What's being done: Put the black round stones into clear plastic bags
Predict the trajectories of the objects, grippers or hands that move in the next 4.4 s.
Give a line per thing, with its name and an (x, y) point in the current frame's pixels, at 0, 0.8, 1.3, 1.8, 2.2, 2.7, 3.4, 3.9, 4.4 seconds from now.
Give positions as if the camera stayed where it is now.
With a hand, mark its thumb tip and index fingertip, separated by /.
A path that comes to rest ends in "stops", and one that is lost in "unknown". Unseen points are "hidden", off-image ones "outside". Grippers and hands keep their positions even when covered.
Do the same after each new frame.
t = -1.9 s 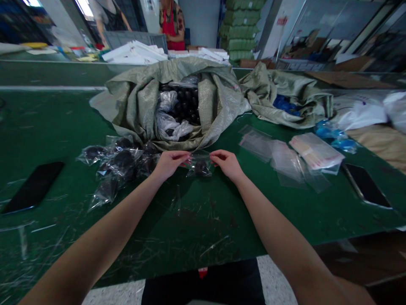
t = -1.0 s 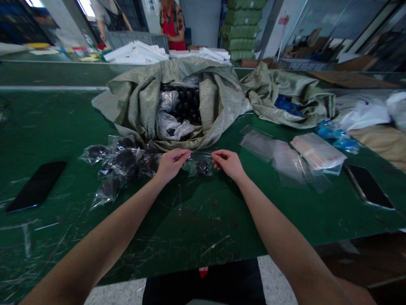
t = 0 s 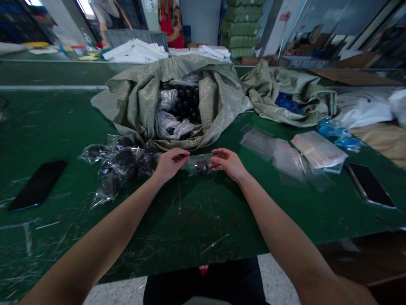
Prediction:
black stone packed in clear bag: (201, 164) (201, 166) (200, 166) (200, 165) (201, 163) (200, 160) (179, 159) (156, 163) hidden
left hand: (189, 158)/(190, 155) (188, 159)/(189, 159) (187, 158)/(185, 156) (196, 166)/(191, 168) (194, 161)/(189, 162) (193, 160)/(188, 161) (171, 155)/(167, 159) (161, 147)/(156, 149) (193, 105)/(190, 107)
right hand: (210, 159)/(212, 152) (210, 166)/(210, 157) (208, 165)/(210, 157) (208, 166)/(210, 157) (208, 163)/(208, 160) (208, 161)/(211, 163) (206, 164)/(205, 162) (211, 155)/(210, 158) (216, 153)/(215, 155)

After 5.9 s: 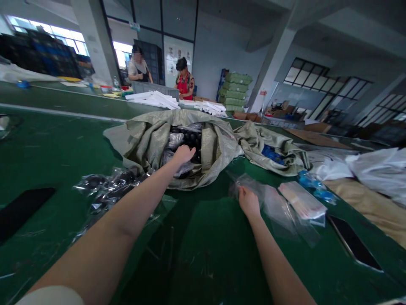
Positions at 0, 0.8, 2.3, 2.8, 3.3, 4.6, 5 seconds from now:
black round stone: hidden hidden (170, 260) (149, 289) (219, 203) (232, 209) (233, 211)
clear plastic bag: (242, 186) (233, 184) (206, 196) (199, 197) (209, 198) (216, 195) (217, 195)
left hand: (195, 149)/(189, 152) (203, 173)/(199, 170) (203, 197)/(204, 200) (195, 186)/(195, 189) (208, 195)/(210, 198) (212, 195)/(210, 200) (210, 199)/(209, 204)
right hand: (240, 189)/(237, 192) (229, 188)/(225, 182) (213, 202)/(211, 197) (144, 302)/(142, 280) (209, 200)/(212, 200) (226, 198)/(226, 199) (227, 199)/(228, 201)

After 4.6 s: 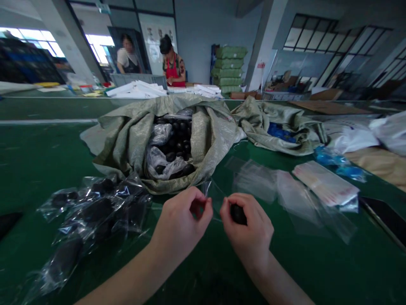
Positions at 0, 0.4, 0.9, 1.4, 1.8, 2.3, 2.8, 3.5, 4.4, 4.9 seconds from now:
black round stone: (238, 214) (240, 218) (238, 217) (243, 219) (243, 223) (246, 226) (231, 211) (231, 193) (219, 206) (218, 202)
left hand: (208, 201)/(205, 208) (204, 207)/(202, 216) (209, 201)/(202, 215) (210, 208)/(203, 225) (209, 208)/(199, 226) (206, 214)/(196, 231) (206, 202)/(196, 215) (212, 193)/(203, 202) (213, 190)/(201, 199) (218, 193)/(206, 201)
right hand: (228, 201)/(228, 204) (230, 203)/(231, 207) (228, 204)/(228, 207) (233, 205)/(233, 208) (232, 207)/(232, 211) (234, 209)/(233, 213) (224, 208)/(222, 202) (234, 208)/(242, 182) (221, 219)/(223, 205) (219, 212)/(223, 201)

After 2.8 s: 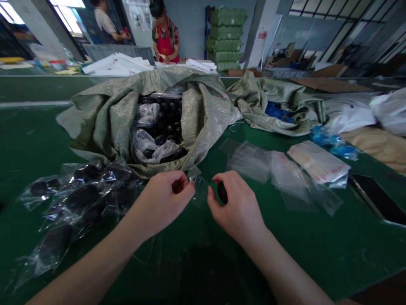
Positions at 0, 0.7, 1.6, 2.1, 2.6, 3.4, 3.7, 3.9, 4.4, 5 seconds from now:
black round stone: (223, 192) (223, 175) (210, 189) (210, 185) (207, 183) (208, 182) (210, 182) (211, 180) (208, 178) (190, 167)
clear plastic bag: (199, 186) (200, 182) (196, 183) (196, 184) (197, 181) (196, 188) (197, 188) (198, 189) (193, 188) (175, 187)
left hand: (195, 184)/(185, 198) (202, 175)/(193, 184) (203, 172)/(191, 181) (208, 174)/(195, 183) (201, 165)/(191, 177) (209, 167)/(196, 182) (211, 166)/(198, 183) (210, 166)/(198, 183) (210, 160)/(199, 177) (181, 144)/(169, 160)
right hand: (214, 189)/(212, 183) (224, 188)/(232, 161) (210, 200)/(211, 186) (209, 193)/(212, 182) (211, 194)/(207, 176) (213, 191)/(209, 174) (208, 192)/(212, 176) (212, 191)/(214, 175) (208, 188)/(206, 172) (187, 181)/(197, 167)

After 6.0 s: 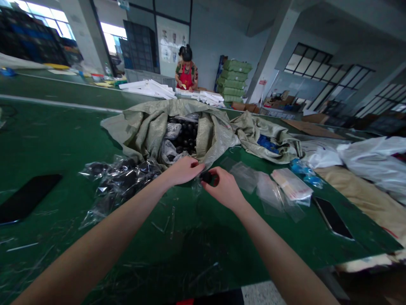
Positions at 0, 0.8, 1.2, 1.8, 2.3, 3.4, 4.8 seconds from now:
black round stone: (207, 177) (200, 180) (202, 179) (208, 180) (205, 175) (198, 177) (196, 186)
clear plastic bag: (200, 182) (200, 180) (202, 179) (208, 180) (206, 175) (200, 177) (198, 180)
left hand: (206, 166)/(195, 175) (202, 168)/(201, 170) (201, 168)/(200, 169) (205, 184)/(203, 182) (200, 170)/(200, 172) (192, 162)/(192, 165) (191, 169)/(192, 172)
right hand: (204, 182)/(207, 176) (206, 176)/(208, 174) (212, 171)/(211, 175) (217, 169)/(217, 173) (219, 170)/(219, 174) (212, 171)/(213, 174) (209, 177)/(210, 179)

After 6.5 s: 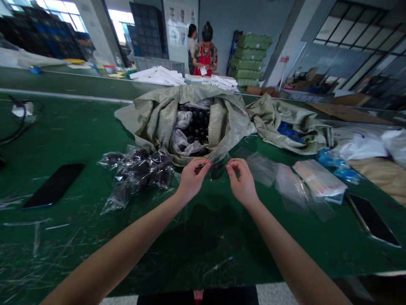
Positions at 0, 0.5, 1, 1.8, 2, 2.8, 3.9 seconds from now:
black round stone: (216, 172) (219, 172) (217, 173) (208, 177) (208, 177) (209, 176) (202, 175)
clear plastic bag: (218, 169) (220, 170) (218, 171) (209, 175) (208, 175) (209, 175) (204, 174)
left hand: (209, 164)/(211, 165) (206, 160)/(209, 162) (205, 166)/(206, 168) (199, 166)/(200, 169) (198, 166)/(199, 168) (200, 166)/(199, 169) (196, 164)/(196, 166)
right hand: (231, 166)/(228, 168) (235, 163)/(232, 166) (230, 170)/(228, 172) (214, 184)/(214, 186) (214, 184)/(214, 186) (217, 182)/(217, 183) (214, 174)/(214, 176)

